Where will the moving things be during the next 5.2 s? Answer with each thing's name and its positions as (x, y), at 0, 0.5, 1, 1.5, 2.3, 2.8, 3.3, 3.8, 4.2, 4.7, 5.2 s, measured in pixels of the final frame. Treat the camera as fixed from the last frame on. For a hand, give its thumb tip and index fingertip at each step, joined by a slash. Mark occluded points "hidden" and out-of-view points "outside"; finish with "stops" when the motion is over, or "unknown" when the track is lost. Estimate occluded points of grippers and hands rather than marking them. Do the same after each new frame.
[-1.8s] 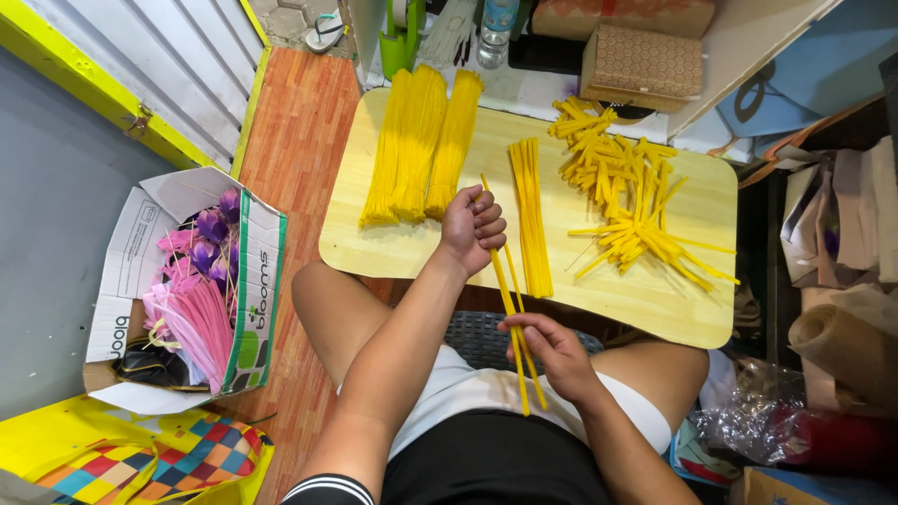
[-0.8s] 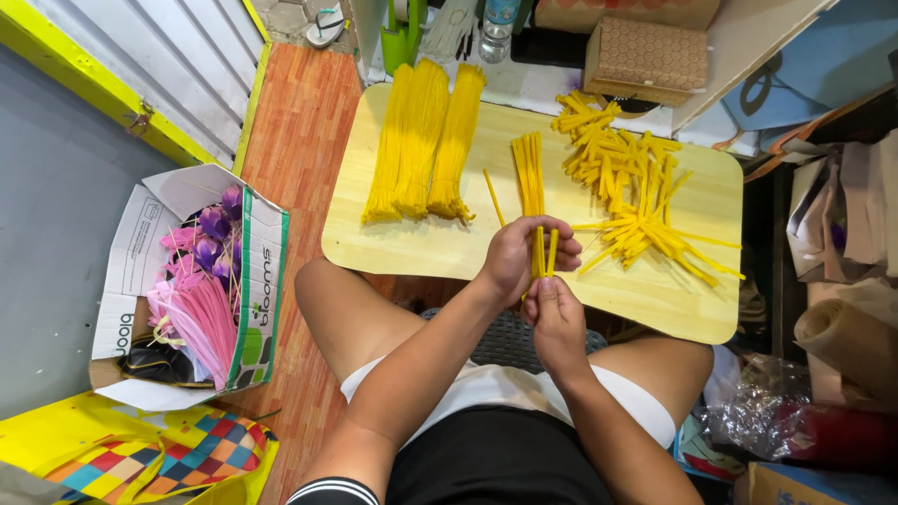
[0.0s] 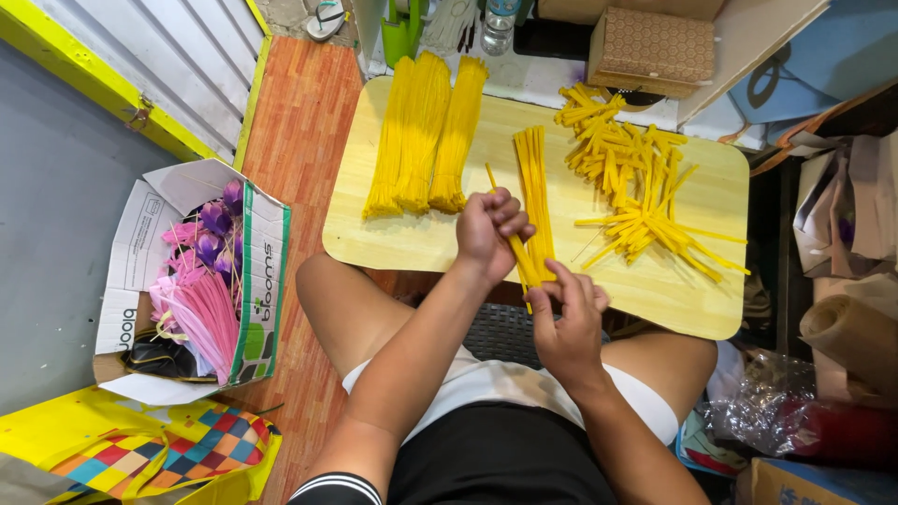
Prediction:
small bunch of yellow pipe cleaners: (523, 262) (524, 263) (518, 270) (526, 286) (535, 268) (538, 255) (515, 271) (486, 264) (452, 235) (491, 226) (514, 239)
single yellow pipe cleaner: (505, 224) (505, 224) (505, 224) (505, 224) (505, 224) (505, 224) (505, 224) (506, 234) (505, 233) (529, 242) (563, 281)
left hand: (497, 196)/(496, 206) (524, 201)/(517, 210) (521, 214)/(513, 218) (531, 226)/(524, 231) (550, 239)/(567, 252) (546, 222)/(569, 233) (520, 243)/(538, 242) (484, 265)/(487, 280) (452, 235)/(469, 231) (485, 215)/(507, 215) (511, 226)/(535, 225)
right hand: (532, 288)/(545, 259) (525, 296)/(515, 286) (518, 306)/(505, 298) (532, 288)/(515, 284) (534, 282)/(532, 291) (539, 273)/(532, 268) (516, 288)/(518, 287) (530, 257)/(513, 250) (519, 273)/(513, 274) (541, 244)/(544, 241) (558, 266)/(562, 261)

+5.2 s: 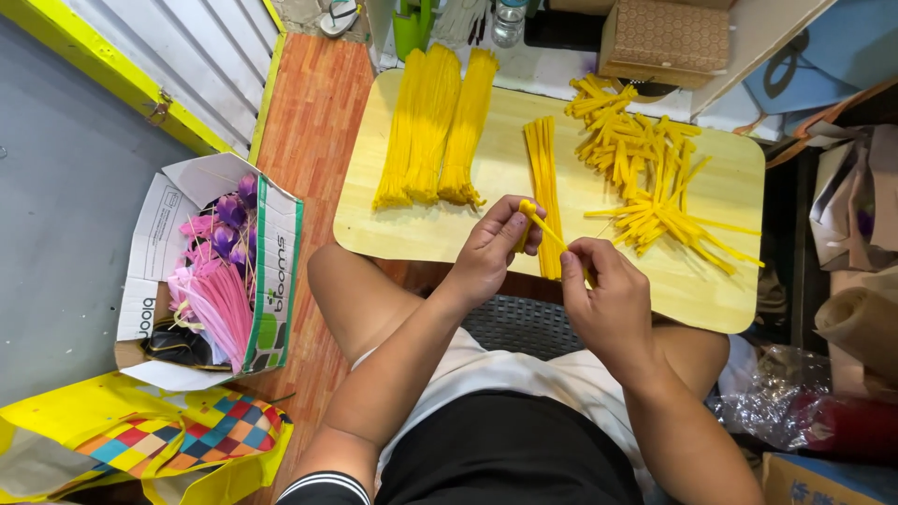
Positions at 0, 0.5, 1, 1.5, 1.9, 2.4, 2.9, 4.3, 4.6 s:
small bunch of yellow pipe cleaners: (523, 227) (549, 247) (560, 255) (560, 251) (564, 255) (567, 258) (570, 260) (479, 248) (475, 248)
single yellow pipe cleaner: (568, 252) (591, 269) (598, 284) (604, 283) (602, 283) (612, 278) (607, 279) (542, 251) (535, 250)
left hand: (521, 214)/(545, 213) (545, 238)/(566, 238) (551, 246)/(572, 249) (555, 243)/(577, 244) (561, 248)/(583, 240) (563, 257)/(581, 238) (565, 261)/(585, 246) (496, 223)/(505, 224) (484, 216)/(493, 215)
right hand: (567, 254)/(571, 249) (576, 249)/(579, 243) (589, 249)/(585, 249) (585, 256)/(583, 255) (585, 261)/(582, 261) (582, 262)/(582, 256) (587, 263)/(586, 261) (584, 299)/(588, 290) (571, 324)/(581, 305)

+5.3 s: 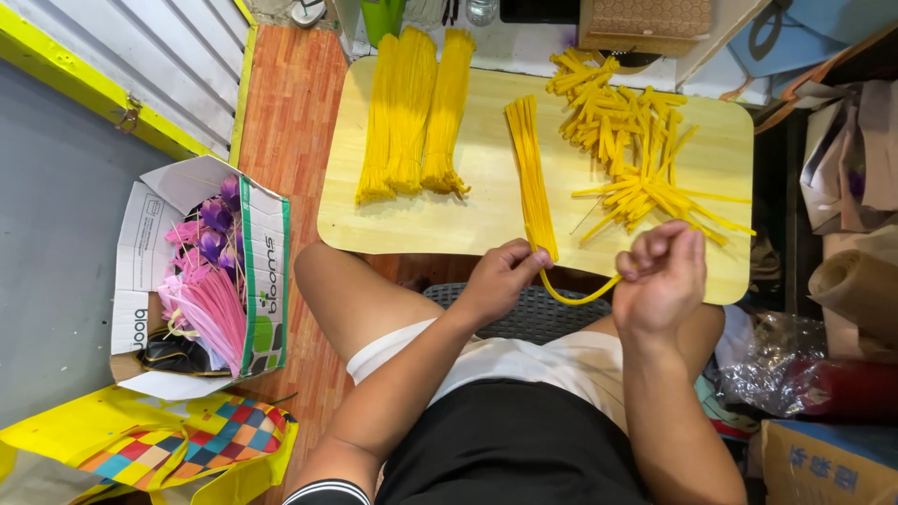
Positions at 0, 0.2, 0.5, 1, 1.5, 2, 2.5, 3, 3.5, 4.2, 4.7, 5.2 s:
small bunch of yellow pipe cleaners: (530, 262) (540, 267) (532, 271) (541, 262) (554, 274) (551, 281) (505, 276) (495, 268) hidden hidden hidden hidden
single yellow pipe cleaner: (572, 302) (562, 313) (550, 317) (596, 226) (623, 234) (606, 253) (578, 254) (540, 259) (569, 287) (544, 279) (558, 305) (534, 291)
left hand: (549, 254)/(552, 265) (561, 262)/(556, 278) (561, 267)/(567, 277) (563, 260)/(571, 259) (582, 266)/(581, 281) (567, 277)/(567, 292) (521, 272)/(519, 278) (504, 266)/(503, 265) (513, 291)/(512, 280) (523, 283)/(530, 276) (538, 307)/(531, 327) (514, 295)/(519, 284)
right hand: (699, 230)/(670, 230) (565, 239)/(556, 232) (542, 252)/(537, 237) (650, 183)/(632, 177) (705, 175)/(700, 174) (683, 200)/(683, 203) (538, 272)/(527, 266) (523, 259)/(512, 285) (529, 280)/(523, 300) (559, 282)/(553, 279) (543, 304)/(535, 312) (533, 289)/(530, 289)

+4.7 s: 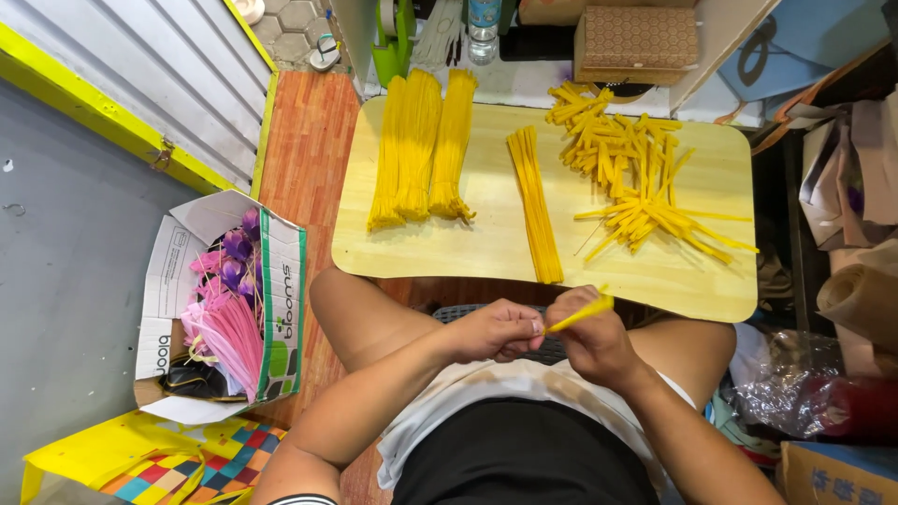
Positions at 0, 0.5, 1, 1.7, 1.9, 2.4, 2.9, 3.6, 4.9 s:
small bunch of yellow pipe cleaners: hidden hidden hidden (593, 276) (727, 214) (672, 226) hidden hidden hidden
single yellow pipe cleaner: (561, 324) (539, 311) (536, 297) (568, 254) (723, 184) (672, 218) hidden hidden hidden
small bunch of yellow pipe cleaners: hidden hidden hidden hidden hidden hidden (540, 206) (562, 175) (536, 281)
left hand: (542, 326)/(536, 346) (519, 315)/(524, 305) (535, 304)/(539, 321) (531, 297)/(531, 271) (515, 297)/(526, 295) (489, 288)/(495, 289) (489, 285)/(498, 288) (509, 263)/(518, 267) (530, 252)/(551, 256)
right hand: (547, 323)/(539, 330) (537, 309)/(535, 309) (544, 304)/(539, 298) (578, 269)/(590, 259) (728, 210)/(732, 198) (668, 216)/(675, 206) (544, 243)/(549, 239) (555, 220)/(552, 226) (537, 284)/(527, 301)

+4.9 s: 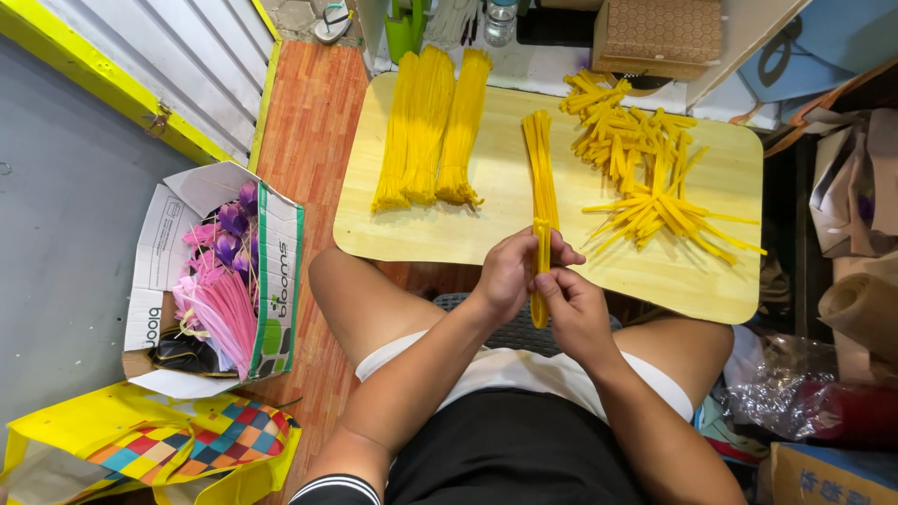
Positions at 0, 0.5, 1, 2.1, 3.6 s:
small bunch of yellow pipe cleaners: (542, 269) (515, 260) (509, 262) (525, 273) (518, 263)
left hand: (538, 240)/(560, 245) (504, 224)/(501, 234) (504, 216)/(500, 225) (524, 235)/(525, 240) (522, 231)/(538, 251)
right hand: (543, 273)/(531, 289) (522, 293)/(519, 297) (517, 300)/(512, 283) (527, 286)/(517, 278) (514, 280)/(513, 278)

